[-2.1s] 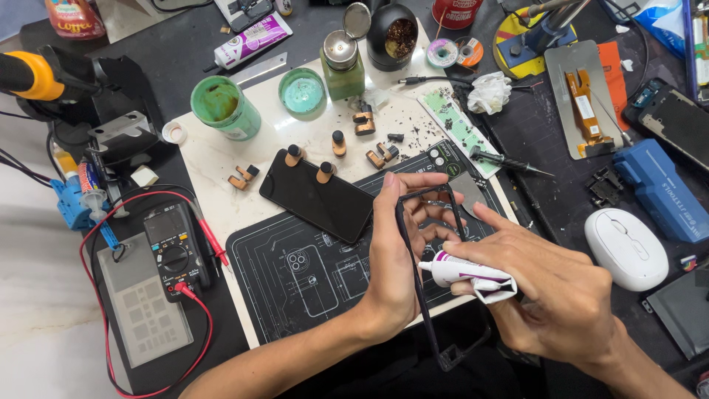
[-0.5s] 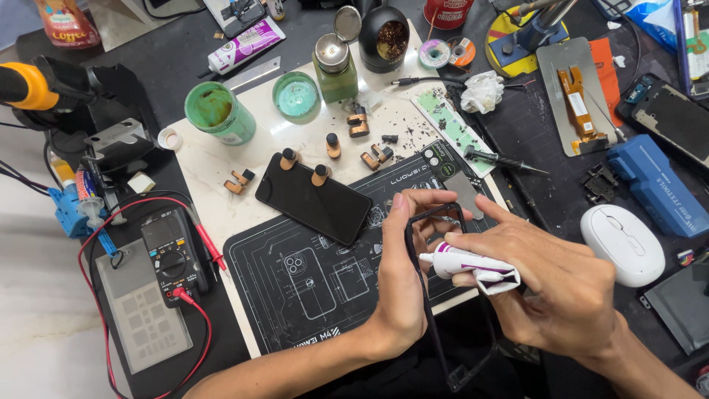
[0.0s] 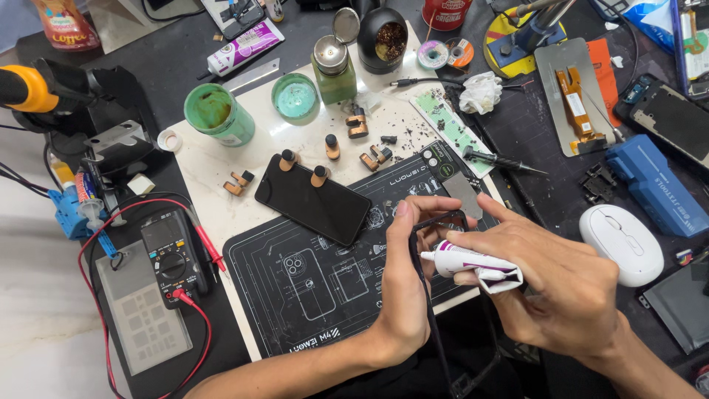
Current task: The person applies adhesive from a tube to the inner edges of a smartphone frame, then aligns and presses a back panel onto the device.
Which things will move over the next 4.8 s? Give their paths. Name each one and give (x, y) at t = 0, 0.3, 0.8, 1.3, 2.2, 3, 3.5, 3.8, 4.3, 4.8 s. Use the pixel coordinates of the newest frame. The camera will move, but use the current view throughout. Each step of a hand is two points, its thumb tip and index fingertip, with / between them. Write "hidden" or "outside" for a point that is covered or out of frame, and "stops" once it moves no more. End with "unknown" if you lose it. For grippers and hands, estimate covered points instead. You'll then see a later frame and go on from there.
white and purple adhesive tube: (474, 265) (477, 262) (479, 260) (481, 255) (481, 255) (485, 252) (571, 157) (562, 141) (591, 121) outside
black hollow smartphone frame: (455, 301) (458, 305) (460, 309) (460, 310) (460, 311) (461, 311) (401, 203) (416, 200) (422, 237) (422, 237)
left hand: (399, 205)/(454, 207) (401, 209)/(457, 210) (404, 213)/(458, 217) (403, 213)/(459, 216) (408, 214)/(461, 218) (406, 213)/(464, 218) (332, 135)/(379, 128) (365, 139)/(412, 145) (417, 153)/(406, 151) (473, 153)/(463, 135)
right hand: (477, 260)/(458, 228) (475, 261)/(460, 226) (471, 258)/(467, 228) (481, 257)/(471, 224) (471, 258)/(469, 226) (478, 251)/(472, 218) (586, 160)/(532, 153) (585, 143)/(530, 143) (627, 119)/(567, 144) outside

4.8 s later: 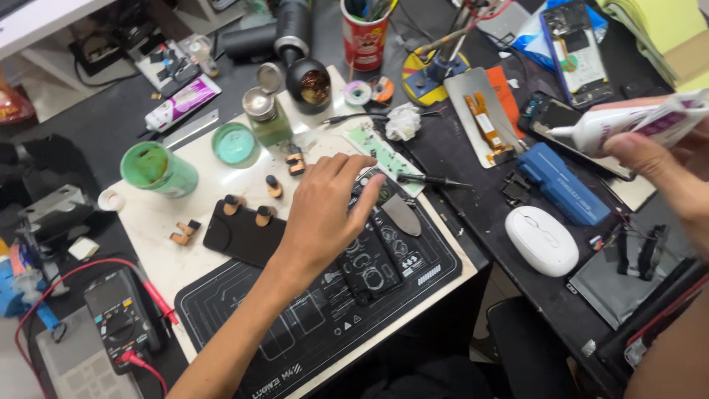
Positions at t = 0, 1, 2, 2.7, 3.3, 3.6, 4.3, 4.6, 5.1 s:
white and purple adhesive tube: (637, 122) outside outside outside outside (701, 120) (557, 162) (444, 190) (442, 195)
grey and black phone back panel: hidden (688, 108) (688, 108) (676, 109) outside (640, 53) (338, 199) (331, 235) (333, 272)
left hand: (380, 182)/(370, 167) (563, 151)/(566, 132) (601, 86)/(664, 50) (638, 60)/(694, 24) (676, 6)/outside (635, 17)/outside (350, 144)/(393, 128) (316, 134)/(384, 166) (312, 180)/(386, 205)
right hand: (611, 139)/(600, 129) outside outside/(707, 106) outside outside (701, 125)/(695, 117) (563, 170)/(543, 147) (455, 201)/(429, 182) (435, 209)/(434, 184)

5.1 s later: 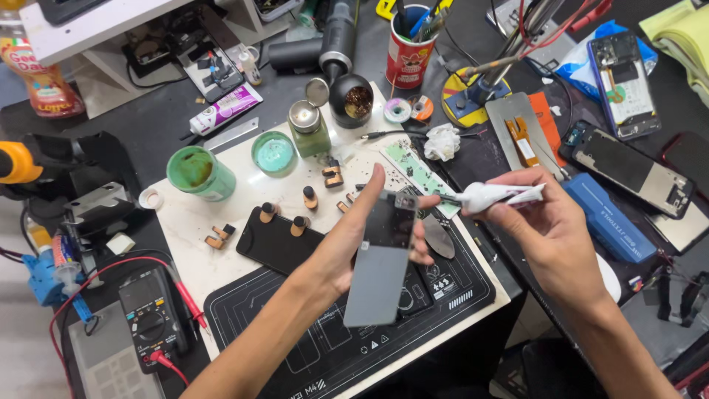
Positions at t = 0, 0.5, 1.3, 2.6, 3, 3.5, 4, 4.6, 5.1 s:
white and purple adhesive tube: (498, 196) (469, 237) (460, 247) (463, 249) (468, 248) (470, 247) stops
grey and black phone back panel: (381, 258) (391, 313) (395, 315) (395, 310) (394, 310) (392, 308) (390, 305) stops
left hand: (375, 166)/(438, 201) (383, 225)/(451, 265) (396, 238)/(448, 266) (394, 235)/(442, 266) (392, 235)/(437, 264) (390, 232)/(439, 264) (384, 228)/(434, 265) (383, 230)/(436, 264) (378, 226)/(437, 246)
right hand: (491, 209)/(490, 185) (458, 255)/(454, 213) (462, 253)/(452, 222) (473, 255)/(455, 224) (474, 254)/(457, 223) (478, 253)/(460, 221) (481, 253)/(463, 221) stops

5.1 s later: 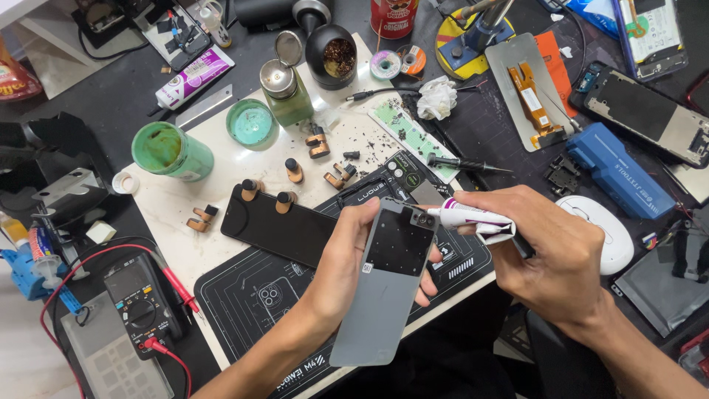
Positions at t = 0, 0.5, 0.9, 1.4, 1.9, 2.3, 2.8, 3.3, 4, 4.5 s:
white and purple adhesive tube: (474, 217) (475, 217) (477, 217) (479, 217) (481, 216) (481, 218) (478, 222) (473, 228) (467, 234) (465, 238)
grey and black phone back panel: (383, 283) (380, 282) (381, 283) (378, 281) (376, 279) (376, 279) (374, 278) (373, 276) stops
left hand: (369, 200)/(435, 218) (363, 198)/(435, 214) (364, 198)/(436, 215) (357, 195)/(433, 212) (356, 193)/(434, 205) (353, 193)/(436, 206) (351, 191)/(435, 201) (348, 189)/(431, 200) (345, 187)/(428, 199) (345, 186)/(423, 193)
right hand: (487, 222)/(464, 190) (486, 222)/(465, 190) (487, 220)/(468, 190) (487, 220)/(469, 190) (487, 219)/(470, 188) (487, 221)/(471, 190) (487, 229)/(470, 196) (484, 232)/(465, 201) (482, 241)/(459, 208) (476, 245)/(454, 212)

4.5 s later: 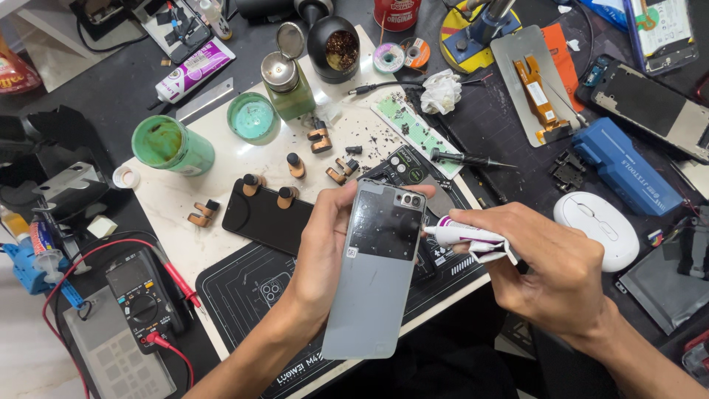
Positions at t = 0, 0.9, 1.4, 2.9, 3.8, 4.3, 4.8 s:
white and purple adhesive tube: (470, 236) (465, 242) (463, 245) (456, 261) (458, 258) (456, 262) (455, 267)
grey and black phone back panel: (373, 270) (373, 266) (373, 265) (370, 261) stops
left hand: (348, 182)/(428, 190) (342, 178)/(422, 187) (339, 177)/(421, 184) (329, 174)/(413, 175) (326, 174)/(411, 175) (324, 172)/(409, 172) (323, 168)/(409, 169)
right hand: (481, 244)/(460, 209) (479, 251)/(455, 213) (476, 253)/(454, 220) (465, 264)/(447, 232) (472, 260)/(448, 228) (463, 266)/(447, 233) (462, 270)/(445, 237)

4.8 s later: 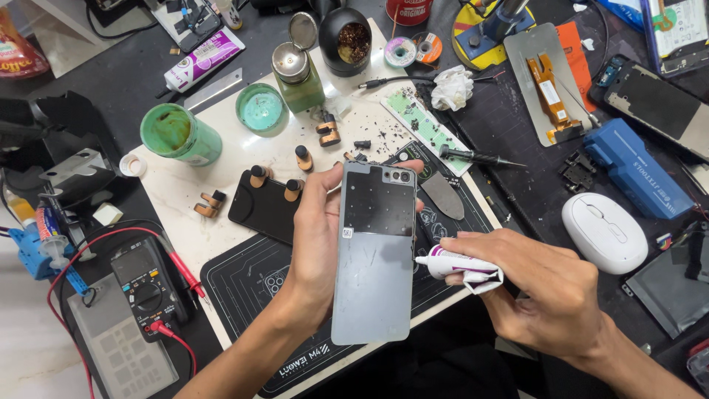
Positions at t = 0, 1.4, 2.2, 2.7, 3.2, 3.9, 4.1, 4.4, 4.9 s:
white and purple adhesive tube: (462, 266) (457, 276) (453, 282) (450, 285) (449, 289) (447, 293) (447, 295) stops
grey and black phone back panel: (374, 253) (368, 245) (364, 239) (361, 237) (360, 235) (357, 230) stops
left hand: (332, 163)/(419, 166) (319, 160)/(403, 161) (318, 157)/(396, 153) (313, 157)/(393, 154) (310, 154)/(391, 149) (307, 151)/(388, 145) stops
right hand: (469, 269)/(453, 236) (465, 278)/(447, 247) (456, 283)/(442, 253) (453, 285)/(439, 256) (442, 292)/(437, 265) (440, 298)/(435, 270) (439, 299)/(434, 270) stops

